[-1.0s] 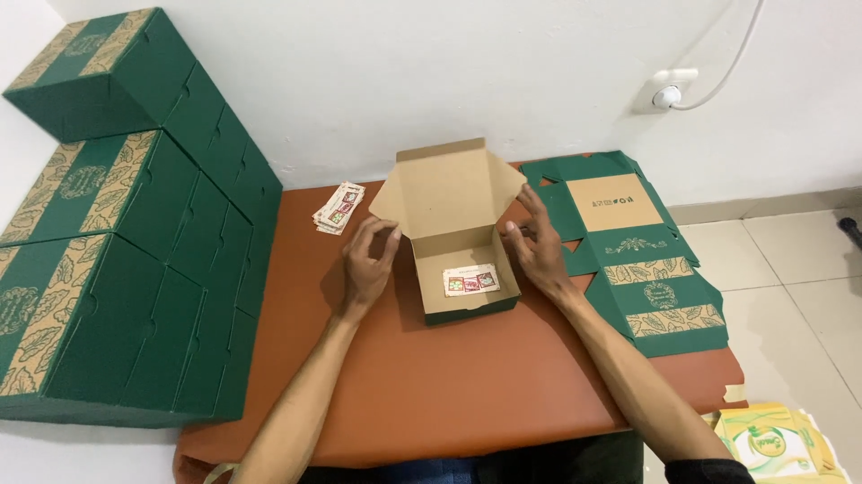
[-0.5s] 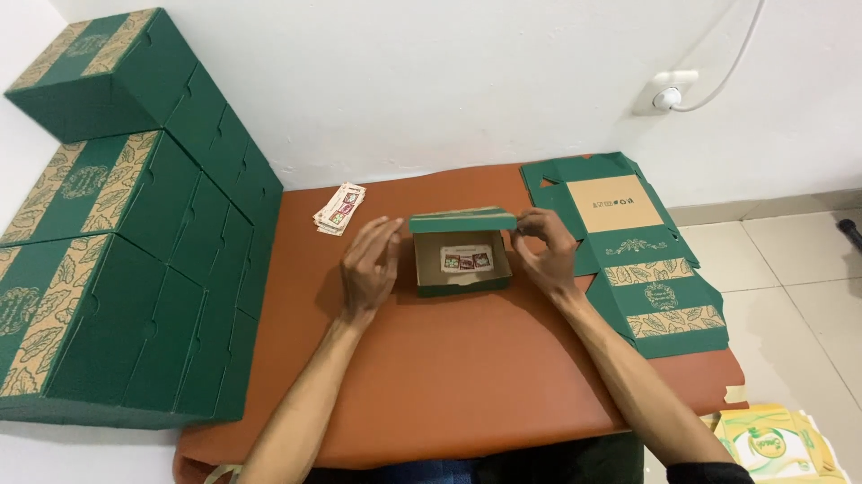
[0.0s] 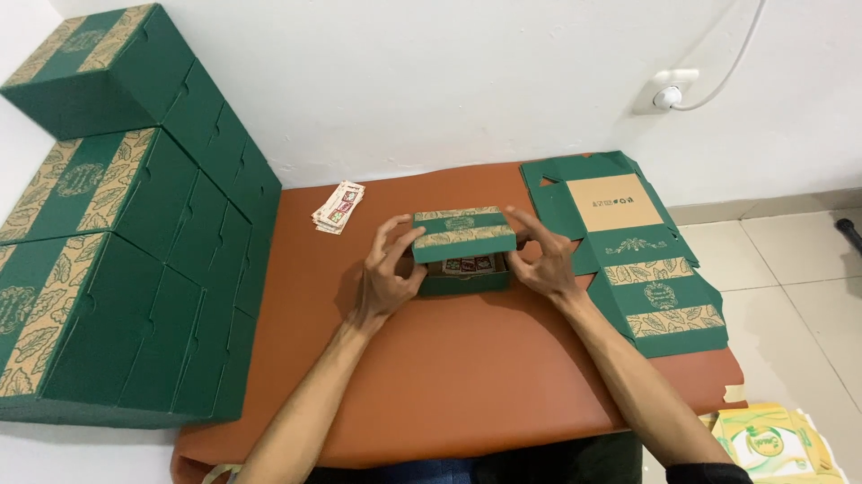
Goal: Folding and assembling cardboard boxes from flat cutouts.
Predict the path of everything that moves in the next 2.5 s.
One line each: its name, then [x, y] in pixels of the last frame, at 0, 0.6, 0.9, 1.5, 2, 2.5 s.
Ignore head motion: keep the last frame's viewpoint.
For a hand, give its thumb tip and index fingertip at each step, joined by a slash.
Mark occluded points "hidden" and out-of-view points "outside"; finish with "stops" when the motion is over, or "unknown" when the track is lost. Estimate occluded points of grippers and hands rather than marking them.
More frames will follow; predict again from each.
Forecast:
left hand: [417, 253]/[425, 224] [425, 264]/[428, 237] [426, 279]/[427, 235] [433, 277]/[443, 240] [447, 298]/[455, 250] [447, 285]/[459, 261]
right hand: [514, 242]/[508, 210] [509, 261]/[493, 230] [492, 272]/[482, 239] [486, 266]/[471, 254] [471, 281]/[465, 257] [468, 275]/[463, 266]

